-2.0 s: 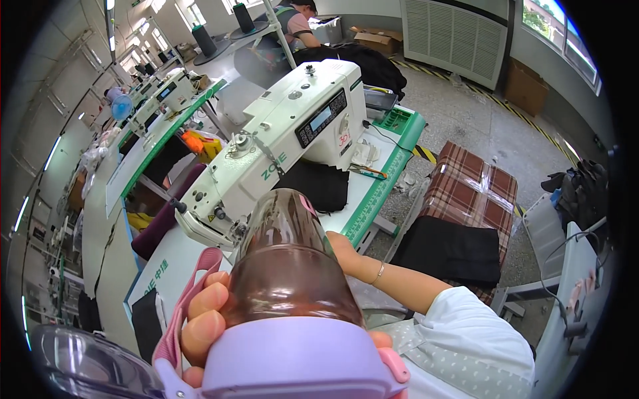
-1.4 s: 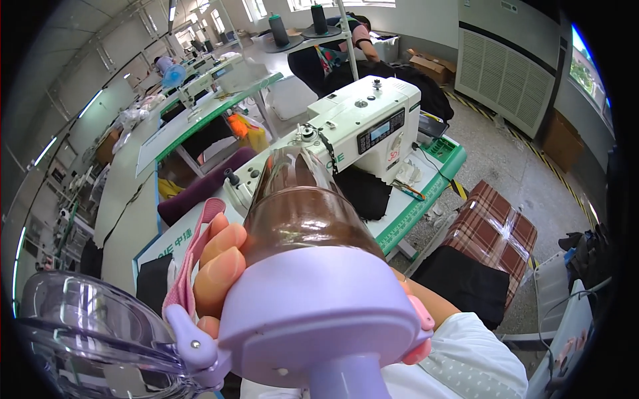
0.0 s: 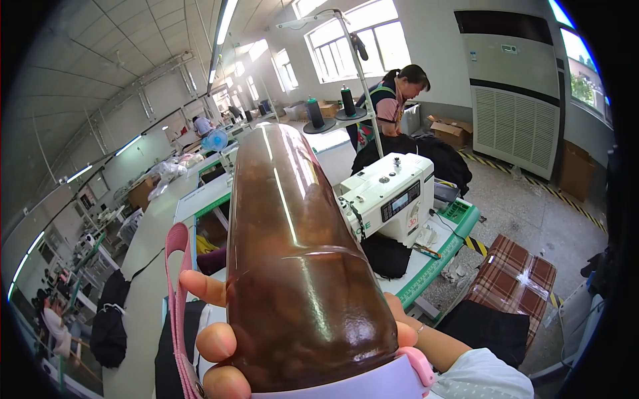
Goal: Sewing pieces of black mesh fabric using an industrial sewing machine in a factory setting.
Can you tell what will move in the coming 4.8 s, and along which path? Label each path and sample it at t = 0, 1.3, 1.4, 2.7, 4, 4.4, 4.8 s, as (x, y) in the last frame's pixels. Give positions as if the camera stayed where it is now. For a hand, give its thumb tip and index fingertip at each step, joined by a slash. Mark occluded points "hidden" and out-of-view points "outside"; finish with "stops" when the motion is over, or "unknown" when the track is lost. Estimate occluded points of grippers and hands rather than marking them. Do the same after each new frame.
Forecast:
drink bottle with purple lid: (305, 279) (250, 219) (251, 215) (347, 333) (407, 241) (328, 254) (288, 215)
right hand: (364, 308)/(368, 308) (362, 307)/(365, 306) (362, 306)/(366, 305) (350, 263)/(332, 253) (250, 313)/(255, 308) (298, 319)/(293, 304) (379, 288)/(379, 283)

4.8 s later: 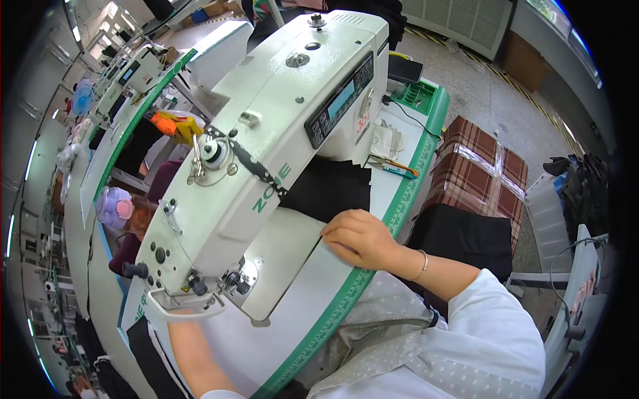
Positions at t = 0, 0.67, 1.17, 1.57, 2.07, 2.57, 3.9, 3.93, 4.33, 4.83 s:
drink bottle with purple lid: (130, 211) (165, 119) stops
left hand: (160, 244)/(142, 238) (167, 232)/(162, 226) (172, 335)/(174, 331) (184, 360)/(188, 362) (184, 351)/(186, 353) (212, 377)/(217, 377) (246, 370)/(244, 370) (246, 370)/(244, 370) (245, 371)/(245, 369) (323, 319)/(322, 289)
right hand: (333, 242)/(331, 238) (327, 244)/(331, 240) (306, 244)/(307, 243) (302, 240)/(301, 240) (297, 244)/(296, 243) (296, 241)/(297, 240) (299, 242)/(299, 242) (299, 241)/(299, 241) (300, 241)/(300, 241) (398, 249)/(401, 233)

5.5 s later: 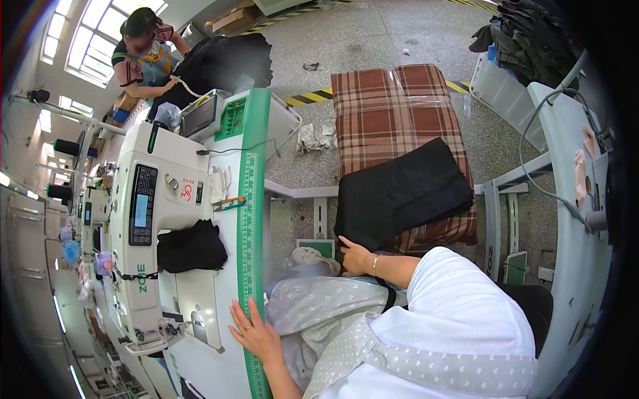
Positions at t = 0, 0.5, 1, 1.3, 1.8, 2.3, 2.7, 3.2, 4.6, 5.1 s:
left hand: (261, 324)/(248, 300) (262, 326)/(250, 301) (262, 323)/(253, 301) (257, 321)/(250, 300) (259, 324)/(249, 302) (258, 326)/(247, 303) (257, 327)/(246, 303) (257, 325)/(247, 302) (268, 320)/(260, 300) (280, 321)/(263, 303)
right hand: (344, 274)/(353, 264) (357, 245)/(366, 242) (348, 240)/(349, 239) (329, 387)/(309, 388) outside (420, 339)/(399, 351) (407, 381)/(390, 381) (420, 337)/(394, 350) outside (227, 382)/(247, 380)

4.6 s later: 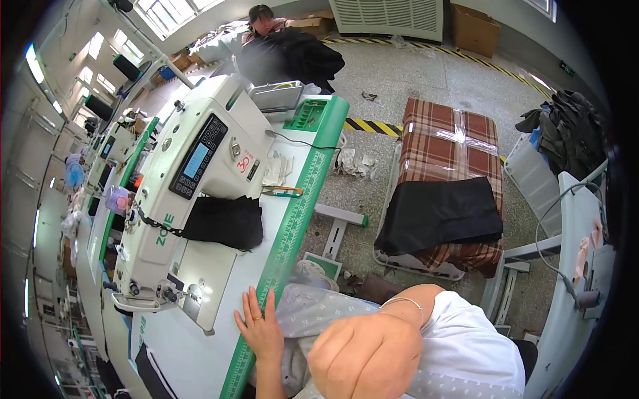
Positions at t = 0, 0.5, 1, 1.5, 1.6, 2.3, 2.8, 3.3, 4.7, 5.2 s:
black mesh fabric piece: (154, 374) (154, 374) (154, 374) (163, 393) outside hidden hidden hidden (165, 386) (173, 380)
left hand: (267, 315)/(270, 292) (284, 319)/(274, 296) outside outside outside outside outside outside (156, 375)/(154, 377) (187, 373)/(186, 371)
right hand: outside (252, 367)/(264, 369) (227, 317)/(237, 316) (230, 329)/(231, 325) (228, 332)/(230, 328) (219, 338)/(222, 333) (217, 339)/(219, 334) (218, 341)/(222, 336) (216, 334)/(215, 331) (229, 339)/(218, 331)

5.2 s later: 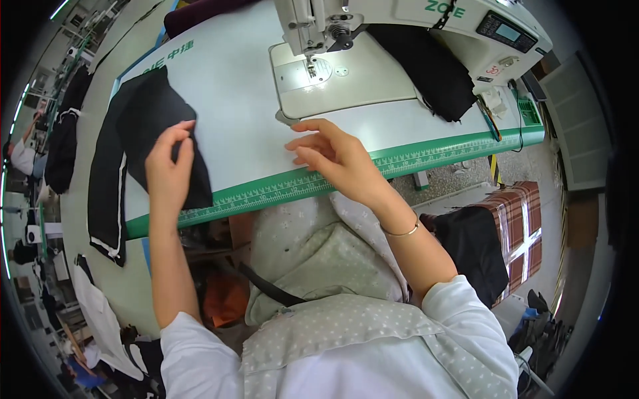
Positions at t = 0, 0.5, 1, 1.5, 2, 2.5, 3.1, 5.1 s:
black mesh fabric piece: (160, 135) (234, 135) (288, 152) (279, 156) (295, 138) (294, 144) (291, 145) (290, 154)
long black fabric strips: hidden hidden hidden hidden hidden hidden (106, 362) (162, 369)
left hand: (186, 140)/(186, 136) (267, 167)/(268, 152) (300, 173)/(299, 128) (291, 188)/(291, 143) (290, 165)/(273, 135) (131, 323)/(125, 316) (83, 386)/(83, 376) (149, 373)/(162, 383)
right hand: (305, 152)/(298, 131) (317, 203)/(307, 167) (343, 240)/(337, 233) (339, 251)/(330, 243) (363, 217)/(357, 215) (354, 212)/(358, 218) (364, 208)/(362, 207) (477, 197)/(481, 198)

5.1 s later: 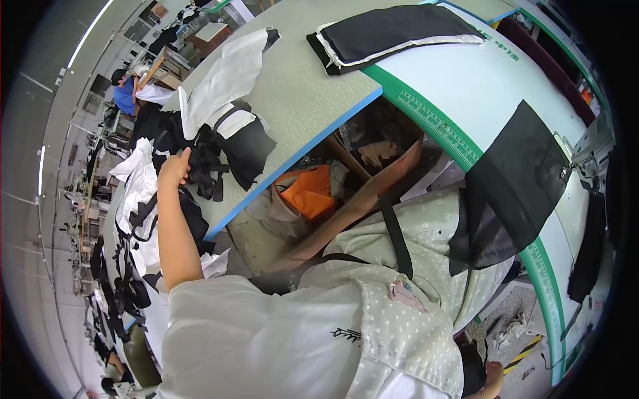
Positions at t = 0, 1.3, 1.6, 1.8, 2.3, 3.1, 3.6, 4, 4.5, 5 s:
black mesh fabric piece: (511, 188) (511, 188) (511, 188) (511, 188) (511, 188) (511, 188) (515, 192) (520, 197) (516, 198) (513, 192)
long black fabric strips: (195, 165) (101, 74) outside (529, 48) hidden hidden hidden hidden hidden hidden
right hand: (490, 357)/(489, 362) (487, 323)/(488, 318) (524, 294)/(541, 266) (536, 222)/(592, 151) (543, 352)/(541, 339) unknown

